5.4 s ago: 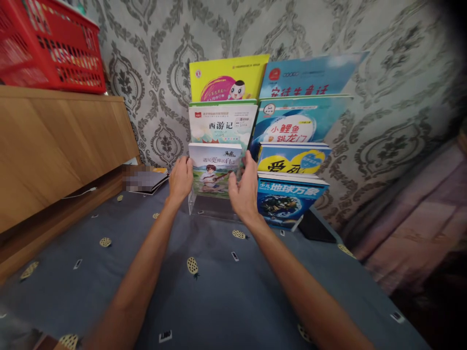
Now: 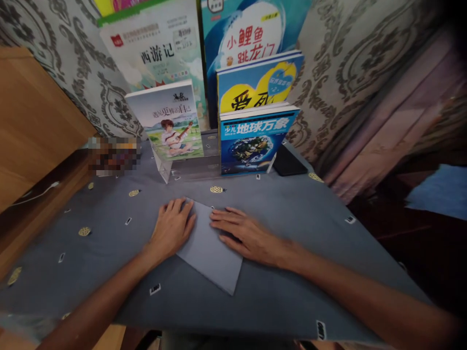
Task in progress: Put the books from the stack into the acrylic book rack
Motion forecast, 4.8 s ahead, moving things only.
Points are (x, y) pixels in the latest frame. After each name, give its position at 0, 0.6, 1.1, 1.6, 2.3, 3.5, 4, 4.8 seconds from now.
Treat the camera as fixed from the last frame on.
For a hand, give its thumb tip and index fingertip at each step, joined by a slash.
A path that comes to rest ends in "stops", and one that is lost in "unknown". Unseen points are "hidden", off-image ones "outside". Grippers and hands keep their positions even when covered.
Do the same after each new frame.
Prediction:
gray notebook: (208, 243) (214, 261) (224, 263) (221, 259) (221, 259) (222, 238) stops
left hand: (192, 214)/(193, 202) (207, 219)/(218, 205) (208, 203)/(218, 195) (192, 237)/(196, 235) (215, 276)/(215, 242) (217, 289)/(228, 240) (211, 309)/(218, 249) (205, 298)/(211, 257)
right hand: (221, 237)/(208, 227) (216, 250)/(215, 247) (214, 260)/(205, 244) (195, 248)/(188, 226) (228, 232)/(221, 215) (257, 254)/(238, 246) (256, 312)/(237, 293) (260, 306)/(243, 297)

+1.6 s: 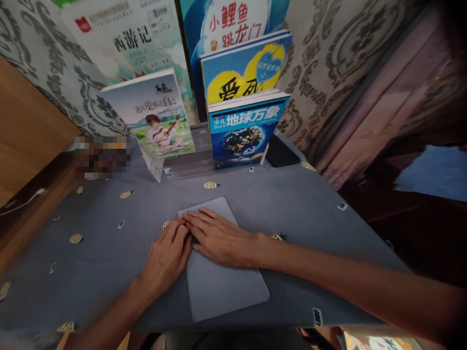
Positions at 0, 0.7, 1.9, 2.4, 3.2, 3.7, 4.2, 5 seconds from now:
gray notebook: (217, 256) (218, 256) (218, 235) (216, 239) (216, 237) (215, 238) (206, 234) (196, 189)
left hand: (187, 236)/(191, 233) (212, 273)/(211, 239) (215, 286)/(224, 236) (209, 307)/(214, 246) (203, 296)/(207, 255) (201, 296)/(219, 273) (187, 285)/(205, 261) (168, 197)/(173, 197)
right hand: (191, 247)/(183, 225) (224, 228)/(215, 211) (253, 248)/(234, 242) (254, 306)/(235, 289) (257, 300)/(241, 293) (243, 306)/(232, 278) (236, 276)/(219, 255) (221, 186)/(229, 198)

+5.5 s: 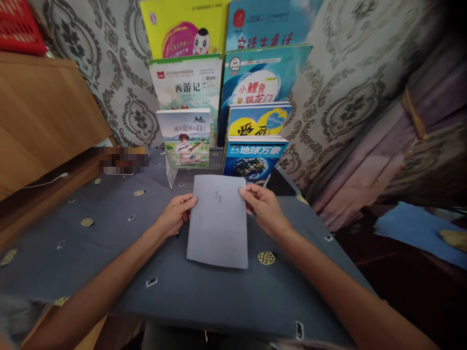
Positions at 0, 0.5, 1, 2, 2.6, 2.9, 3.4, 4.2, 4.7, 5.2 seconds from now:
gray notebook: (218, 220) (217, 227) (216, 227) (217, 230) (216, 231) (218, 226) (221, 225) (220, 229) (204, 232) (203, 228)
left hand: (201, 199)/(205, 203) (196, 209)/(199, 198) (194, 215)/(201, 201) (198, 214)/(204, 205) (227, 212)/(234, 208) (234, 237)/(247, 234) (233, 265)/(253, 267) (213, 231)/(220, 222) (212, 222)/(207, 216) (227, 229)/(221, 231)
right hand: (236, 189)/(240, 197) (226, 197)/(234, 205) (204, 226)/(188, 219) (236, 207)/(225, 200) (239, 202)/(229, 191) (237, 201)/(230, 188) (237, 205)/(229, 190) (236, 208)/(228, 193) (240, 201)/(231, 198) (242, 199)/(233, 195)

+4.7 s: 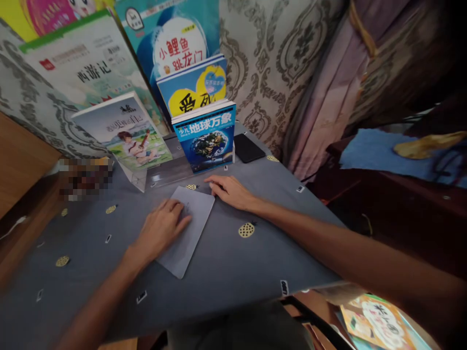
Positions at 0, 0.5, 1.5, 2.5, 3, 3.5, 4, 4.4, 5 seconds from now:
gray notebook: (182, 228) (179, 225) (177, 228) (180, 224) (179, 224) (179, 230) (180, 228) (179, 215) (183, 215)
left hand: (187, 216)/(183, 211) (203, 218)/(199, 221) (194, 218)/(201, 216) (184, 264)/(193, 247) (180, 264)/(191, 249) (165, 217)/(164, 201) (161, 206)/(169, 203) (153, 199)/(162, 188) (154, 204)/(161, 198)
right hand: (210, 184)/(201, 183) (211, 181)/(203, 180) (203, 201)/(213, 212) (201, 208)/(193, 202) (191, 246)/(186, 211) (192, 272)/(184, 217) (191, 243)/(188, 204) (191, 202)/(187, 189) (204, 212)/(193, 205)

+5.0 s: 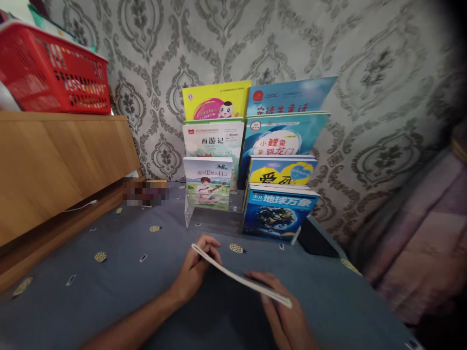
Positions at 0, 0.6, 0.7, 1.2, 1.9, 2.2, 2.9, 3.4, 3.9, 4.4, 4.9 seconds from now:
gray notebook: (237, 282) (238, 289) (229, 289) (202, 237) (204, 193) (209, 176) (208, 185) stops
left hand: (217, 253)/(219, 248) (211, 249)/(214, 243) (208, 247)/(209, 239) (186, 214)/(185, 213) (187, 192)/(187, 181) (186, 182)/(187, 174) (190, 184)/(187, 172) (190, 188)/(188, 175) stops
right hand: (261, 293)/(247, 275) (256, 298)/(245, 277) (250, 301)/(240, 279) (222, 240)/(217, 228) (226, 198)/(221, 191) (228, 185)/(228, 175) (227, 189)/(228, 174) (226, 190)/(228, 174) (226, 190)/(226, 176) (237, 177)/(228, 165) (224, 188)/(231, 171)

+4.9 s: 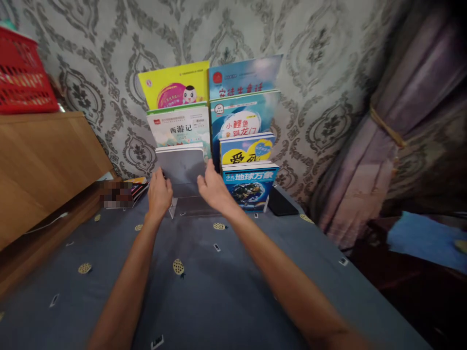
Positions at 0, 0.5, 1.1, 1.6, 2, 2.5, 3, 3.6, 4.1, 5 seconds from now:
black book with red trim: (123, 194) (123, 194) (123, 194) (123, 193) (124, 194) (134, 243) (174, 293) (243, 295) (262, 291) (258, 253)
left hand: (167, 180)/(167, 169) (167, 180)/(167, 169) (156, 180)/(156, 167) (137, 200)/(130, 192) (130, 204)/(131, 200) (115, 278)/(133, 255) (200, 317)/(204, 292) outside/(264, 337) outside/(251, 333) (250, 278)/(254, 257)
right hand: (199, 175)/(205, 158) (197, 188)/(207, 167) (195, 181)/(207, 158) (195, 170)/(199, 137) (198, 166)/(193, 138) (186, 172)/(173, 151) (142, 255)/(123, 256) (200, 282)/(191, 258) (248, 257)/(243, 237) (272, 251)/(262, 232)

